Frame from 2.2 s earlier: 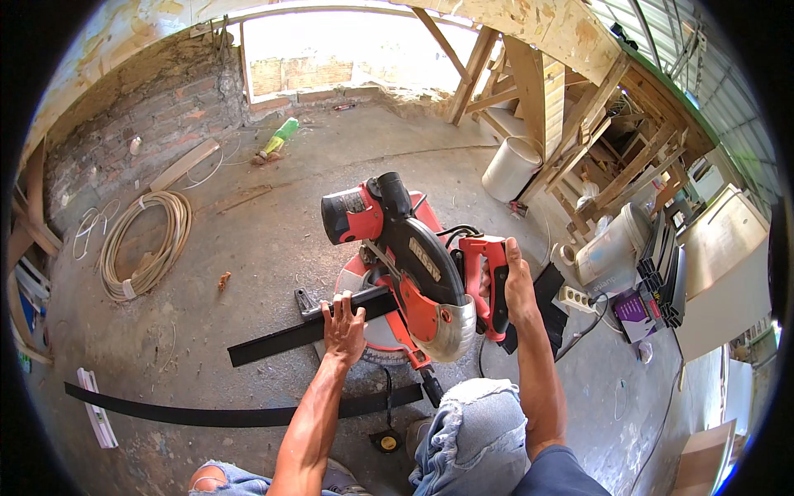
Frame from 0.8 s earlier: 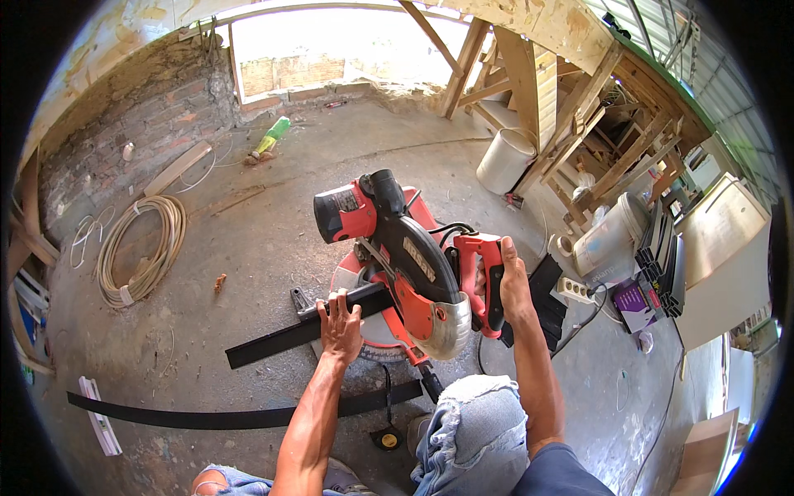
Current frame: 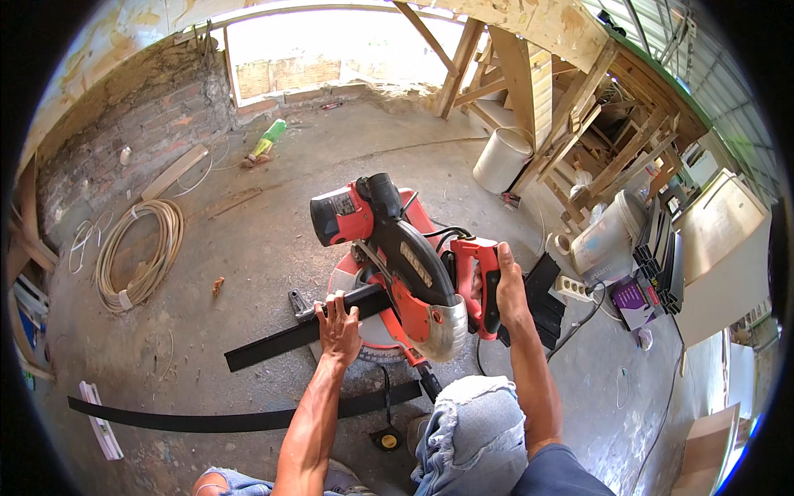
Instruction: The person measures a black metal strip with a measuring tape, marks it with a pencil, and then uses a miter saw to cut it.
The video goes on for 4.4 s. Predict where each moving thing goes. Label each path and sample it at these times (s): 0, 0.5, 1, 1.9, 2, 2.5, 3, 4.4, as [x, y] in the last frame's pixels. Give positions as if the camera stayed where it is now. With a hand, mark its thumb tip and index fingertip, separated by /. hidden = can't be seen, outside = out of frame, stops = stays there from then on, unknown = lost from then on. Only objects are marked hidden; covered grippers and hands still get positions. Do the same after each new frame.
red and black miter saw: [398, 260] [400, 261] [399, 264] [401, 254] [403, 253] [398, 267] [404, 253] [392, 231]
short black metal strip: [306, 331] [306, 331] [306, 330] [306, 329] [305, 329] [305, 331] [304, 330] [239, 306]
left hand: [358, 326]/[352, 311] [358, 326]/[352, 311] [356, 325]/[350, 311] [357, 327]/[350, 312] [356, 325]/[350, 312] [358, 326]/[352, 312] [353, 326]/[346, 311] [161, 269]/[161, 255]
right hand: [511, 244]/[476, 271] [508, 250]/[475, 274] [506, 258]/[475, 282] [502, 232]/[472, 265] [498, 207]/[470, 247] [507, 275]/[474, 296] [471, 184]/[462, 213] [388, 444]/[372, 430]

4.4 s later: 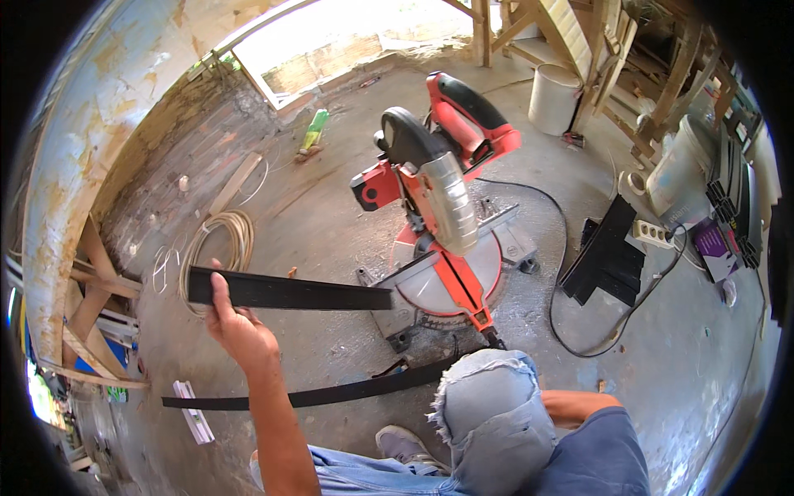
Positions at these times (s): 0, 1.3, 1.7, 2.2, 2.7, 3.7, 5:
short black metal strip: [292, 294] [236, 327] [229, 334] [214, 336] [215, 337] [232, 333] [238, 361]
black and yellow tape measure: hidden [283, 292] [427, 303] [332, 327] [356, 295] [415, 267] hidden
left hand: [216, 278]/[217, 265] [211, 295]/[210, 292] [157, 313]/[175, 302] [141, 341]/[168, 312] [124, 360]/[136, 353] [122, 373]/[130, 363] [118, 357]/[141, 332]
right hand: [455, 412]/[441, 397] [287, 311]/[267, 269] [427, 314]/[406, 297] [389, 312]/[363, 297] [407, 291]/[378, 265] [428, 287]/[390, 252] [437, 375]/[427, 363]

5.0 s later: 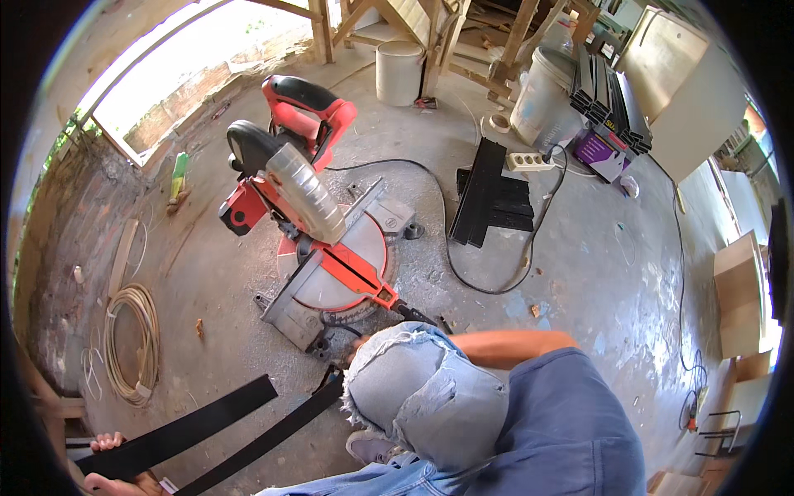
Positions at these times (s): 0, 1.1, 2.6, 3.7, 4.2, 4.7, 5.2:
short black metal strip: [184, 432] [484, 210] [482, 187] stops
long black metal strip: [267, 440] [267, 440] [293, 426] [213, 475] [181, 493] outside hidden
left hand: [90, 475]/[95, 441] [257, 297]/[247, 269] [129, 444]/[128, 422] unknown
right hand: [369, 368]/[354, 361] [483, 250]/[483, 243] [341, 395]/[325, 385] [284, 432]/[238, 386] [302, 441]/[252, 381] [321, 464]/[259, 428] [299, 348]/[283, 358]

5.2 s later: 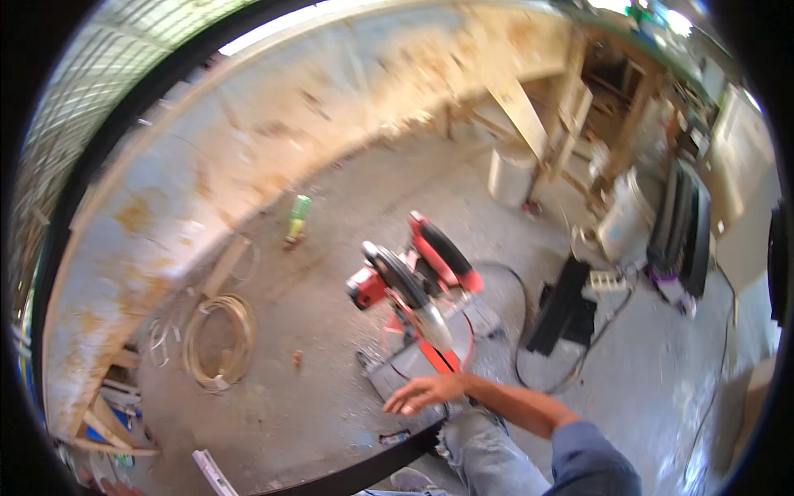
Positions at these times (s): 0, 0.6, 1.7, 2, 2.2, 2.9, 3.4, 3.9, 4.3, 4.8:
long black metal strip: outside hidden [113, 273] [112, 275] [108, 277] [113, 232] [111, 237] [110, 231] [109, 226] [111, 222]
white rectangular board: hidden [134, 133] [134, 133] [134, 133] [134, 133] [134, 118] [128, 87] [140, 100] [159, 125] [174, 124]
right hand: [406, 414]/[387, 413] outside/[140, 429] [229, 146]/[220, 128] [194, 139]/[214, 116] [206, 125]/[220, 110] [198, 129]/[211, 111] [199, 132]/[212, 113] unknown

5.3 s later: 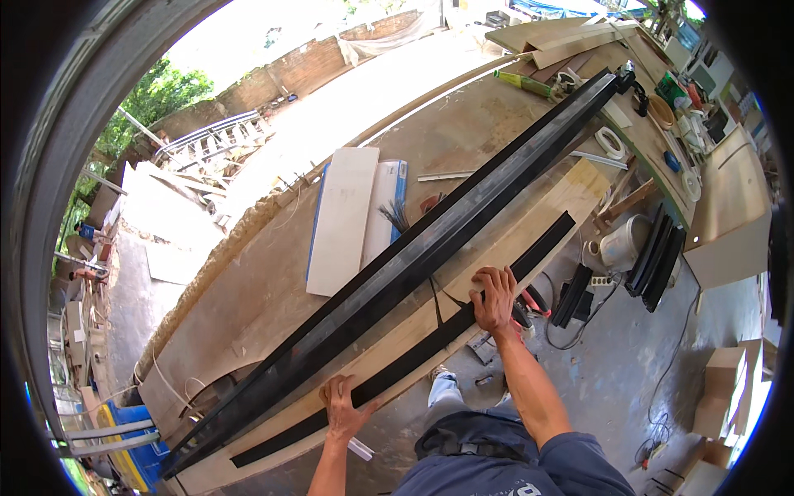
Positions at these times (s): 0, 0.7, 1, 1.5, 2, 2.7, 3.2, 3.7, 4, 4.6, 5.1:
long black metal strip: [419, 353] [425, 359] [478, 399] [526, 427] [521, 430] [504, 389] [486, 349] [482, 324] [480, 325] [483, 321] [489, 323]
black and yellow tape measure: hidden hidden [508, 379] [508, 379] [508, 379] [508, 379] [508, 379] [508, 379] [508, 379] [499, 384] [504, 363]
left hand: [378, 397]/[353, 377] [363, 438]/[338, 426] [412, 483]/[389, 480] [490, 487]/[479, 482] outside/[447, 491] [468, 432]/[462, 420] [459, 384]/[456, 373] [459, 365]/[455, 356] [459, 363]/[453, 354] [460, 363]/[453, 349] [509, 372]/[504, 353]
right hand: [473, 292]/[478, 279] [490, 313]/[494, 299] [543, 360]/[545, 333] [581, 381]/[581, 363] [552, 413]/[550, 396] [542, 364]/[538, 349] [526, 325]/[523, 313] [523, 311]/[524, 304] [518, 346]/[518, 341] [502, 389]/[496, 378] [509, 358]/[497, 356]

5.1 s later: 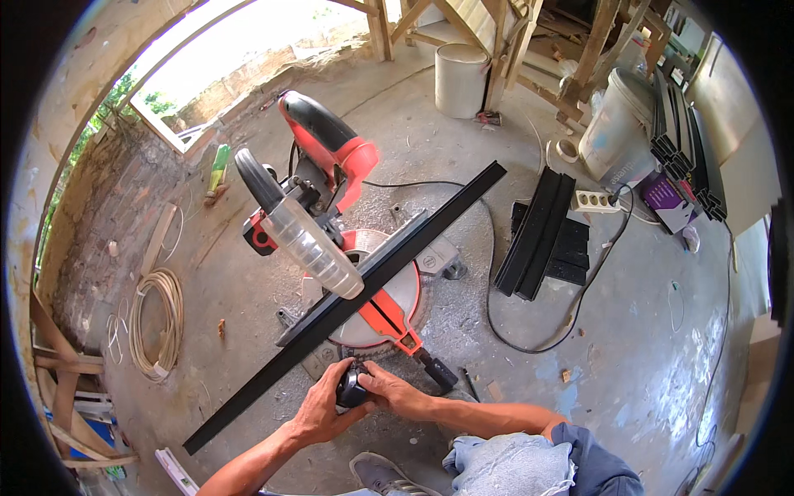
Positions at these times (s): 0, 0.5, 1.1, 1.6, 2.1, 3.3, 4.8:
black and yellow tape measure: [351, 388] [354, 393] [288, 376] [305, 369] [305, 363] [296, 369] [292, 364]
left hand: [371, 413]/[351, 361] [358, 412]/[354, 375] [297, 373]/[297, 370] [311, 365]/[309, 365] [313, 361]/[309, 358] [306, 366]/[300, 364] [304, 359]/[299, 360]
right hand: [362, 376]/[348, 370] [363, 397]/[363, 378] [484, 224]/[493, 218] [442, 260]/[434, 264] [456, 227]/[452, 242] [459, 211]/[457, 223] [461, 341]/[461, 340]

